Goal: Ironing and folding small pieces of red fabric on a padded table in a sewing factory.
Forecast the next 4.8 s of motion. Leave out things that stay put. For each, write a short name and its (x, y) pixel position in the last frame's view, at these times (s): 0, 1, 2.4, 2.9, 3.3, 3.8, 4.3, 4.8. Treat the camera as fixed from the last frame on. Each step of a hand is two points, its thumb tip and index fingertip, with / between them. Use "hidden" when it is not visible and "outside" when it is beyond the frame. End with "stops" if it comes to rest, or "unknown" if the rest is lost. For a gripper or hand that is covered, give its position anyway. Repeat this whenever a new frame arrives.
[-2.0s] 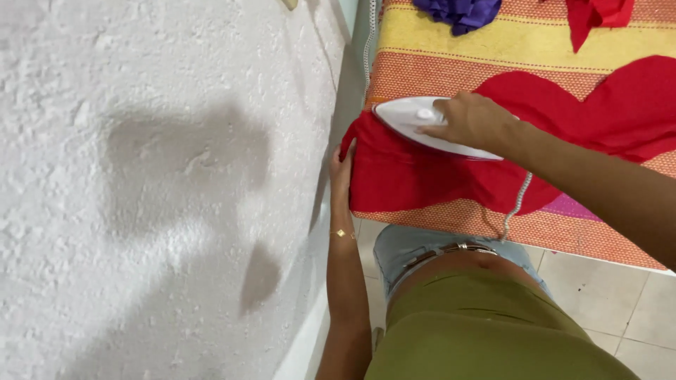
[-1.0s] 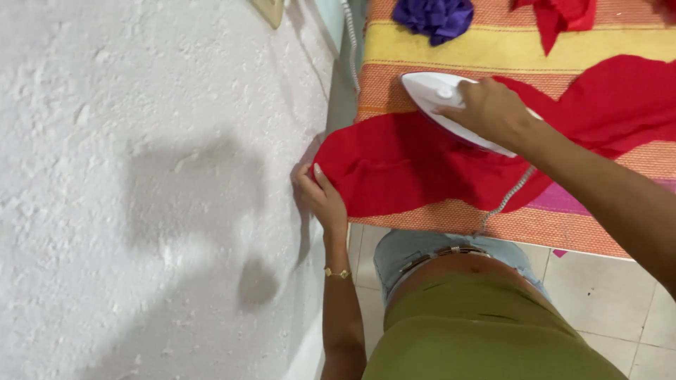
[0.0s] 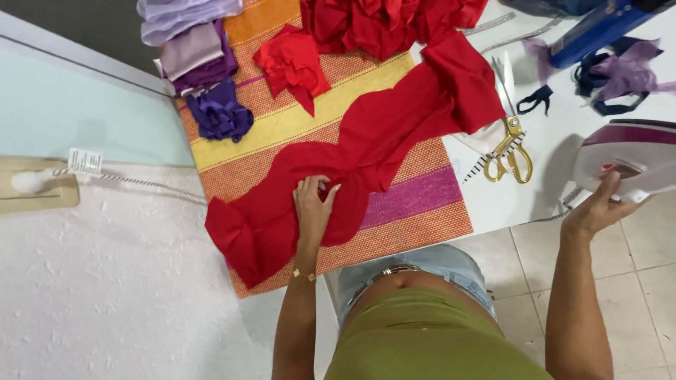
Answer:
white and magenta iron: (625, 158) (584, 188) stops
scalloped red fabric strip: (354, 164) (235, 242) (178, 268) outside (242, 58) (245, 233) (296, 173) (317, 163)
left hand: (337, 187)/(328, 183) (194, 213)/(187, 210) (157, 199)/(104, 178) outside (59, 58)/(133, 48) (202, 304)/(207, 266) (232, 169)/(239, 131) (302, 117)/(306, 88)
right hand: (618, 173)/(657, 178) (359, 148)/(348, 130) (212, 213)/(213, 228) unknown

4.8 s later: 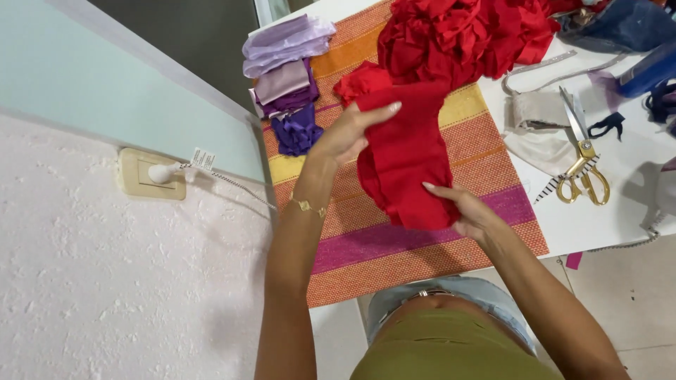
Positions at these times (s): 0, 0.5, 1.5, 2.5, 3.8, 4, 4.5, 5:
scalloped red fabric strip: (407, 156) (441, 185) (363, 93) (356, 94) stops
wide red fabric piece with tail: hidden hidden hidden hidden (510, 160) (407, 205) (442, 186) (384, 203)
pile of red fabric scraps: (465, 37) (465, 37) (465, 37) outside (578, 4) (578, 4) (578, 4) hidden
left hand: (402, 112)/(404, 91) (431, 222)/(430, 206) (362, 78)/(341, 85) (487, 30)/(474, 11) (404, 184)/(407, 145) (338, 241)/(344, 230) (299, 274)/(284, 277) (218, 214)/(220, 204)
right hand: (426, 178)/(417, 179) (448, 177)/(445, 169) (371, 99)/(388, 80) outside (541, 85)/(595, 111) (478, 148)/(502, 172) (553, 95)/(544, 117) (551, 91)/(544, 104)

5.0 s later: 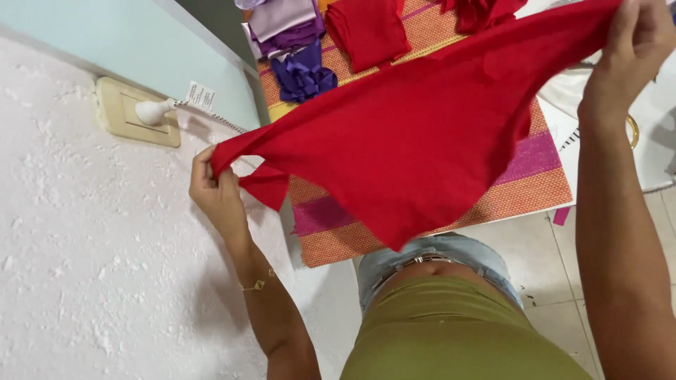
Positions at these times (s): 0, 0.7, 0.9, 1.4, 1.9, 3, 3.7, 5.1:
wide red fabric piece with tail: (423, 142) (421, 155) (438, 149) (468, 165) (443, 178) (434, 158) (435, 135) (447, 161)
left hand: (224, 161)/(226, 150) (296, 206)/(305, 193) (360, 194)/(357, 195) (219, 206)/(233, 186) (291, 183)/(295, 161) (349, 120)/(343, 117) (383, 183)/(364, 185) (493, 92)/(492, 69)
right hand: outside/(613, 21) (500, 204)/(504, 189) (390, 213)/(388, 161) (571, 145)/(555, 149) (417, 186)/(410, 163) (506, 83)/(509, 81) (502, 187)/(535, 176) outside

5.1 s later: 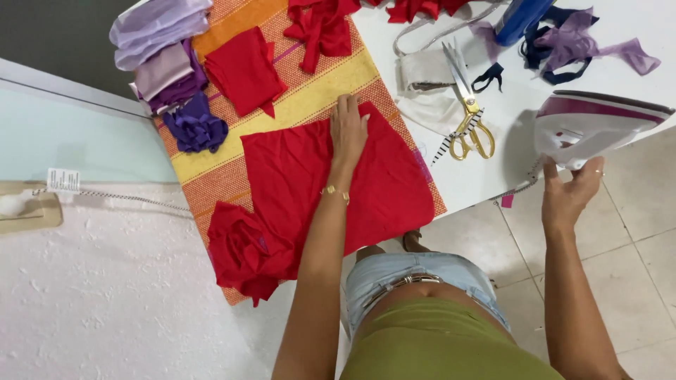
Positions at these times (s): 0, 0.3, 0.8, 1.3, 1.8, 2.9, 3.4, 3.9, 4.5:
white and magenta iron: (591, 127) (591, 112) (387, 200) (331, 178) (331, 131) (318, 161) (293, 147) (286, 147) (300, 144)
wide red fabric piece with tail: (338, 185) (325, 188) (329, 185) (311, 188) (319, 185) (321, 189) (326, 193) (330, 194) (335, 191)
left hand: (367, 116)/(359, 97) (370, 104)/(376, 99) (264, 143)/(251, 141) (248, 134)/(245, 135) stops
right hand: (546, 152)/(571, 142) (561, 148)/(573, 141) (384, 201)/(407, 204) (327, 175)/(352, 180) (320, 128)/(342, 145) (313, 150)/(335, 166) (282, 146)/(308, 154) (275, 145)/(300, 150) (292, 144)/(316, 153)

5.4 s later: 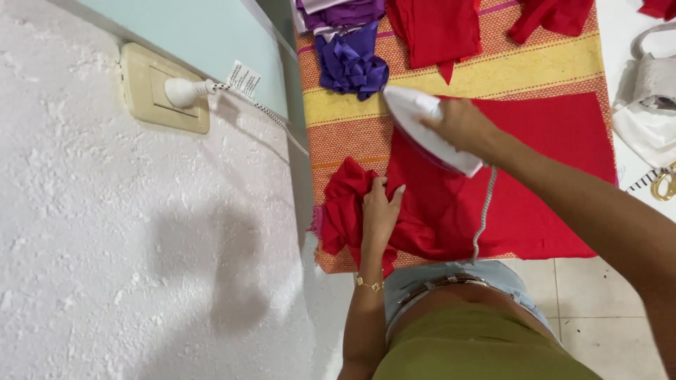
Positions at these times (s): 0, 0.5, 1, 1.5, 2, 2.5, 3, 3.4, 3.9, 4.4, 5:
white and magenta iron: (431, 129) (436, 149) (473, 199) (492, 190) (477, 225) (539, 225) (618, 199) (597, 195) (541, 128) (438, 124) (445, 134)
wide red fabric piece with tail: (470, 190) (475, 190) (503, 170) stops
left hand: (401, 187)/(388, 180) (390, 190)/(378, 182) (413, 128)/(408, 108) (418, 122)/(412, 104) (412, 119)/(411, 100) (498, 143)/(494, 110) (500, 144)/(496, 110) (497, 146)/(494, 112) (417, 141)/(402, 117) (385, 151)/(369, 127) (400, 132)/(386, 106)
right hand: (417, 124)/(440, 129) (423, 143)/(447, 149) (471, 200)/(490, 199) (478, 207)/(497, 207) (467, 230)/(484, 226) (540, 220)/(556, 238) (615, 188)/(620, 223) (595, 186)/(602, 216) (530, 118)/(542, 146) (424, 115)/(443, 120) (432, 124)/(451, 130)

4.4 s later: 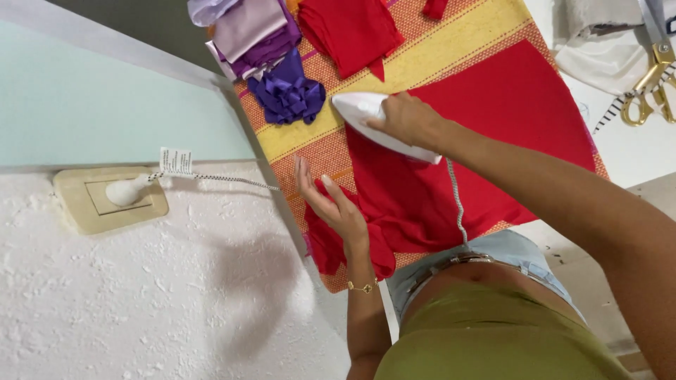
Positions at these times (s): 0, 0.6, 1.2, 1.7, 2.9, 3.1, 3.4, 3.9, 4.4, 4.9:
white and magenta iron: (383, 125) (392, 133) (502, 136) (536, 100) (393, 188) (399, 147) (448, 202) (593, 182) (675, 171) (533, 218)
wide red fabric piece with tail: (449, 158) (449, 158) (449, 158) (449, 158) (449, 158) (449, 158) (449, 158) (464, 157) (440, 152) (433, 150)
left hand: (323, 179)/(301, 162) (335, 155)/(315, 135) (417, 115)/(402, 89) (387, 123)/(370, 100) (301, 187)/(278, 177) (308, 180)/(283, 169) (343, 164)/(319, 151) (389, 135)/(371, 143) (330, 131)/(314, 117) (438, 53)/(444, 41)
right hand: (365, 122)/(388, 119) (375, 129)/(399, 126) (499, 123)/(521, 142) (522, 90)/(541, 120) (371, 191)/(394, 183) (386, 151)/(409, 147) (435, 208)/(453, 200) (589, 178)/(604, 196) (673, 175)/outside (521, 228)/(535, 220)

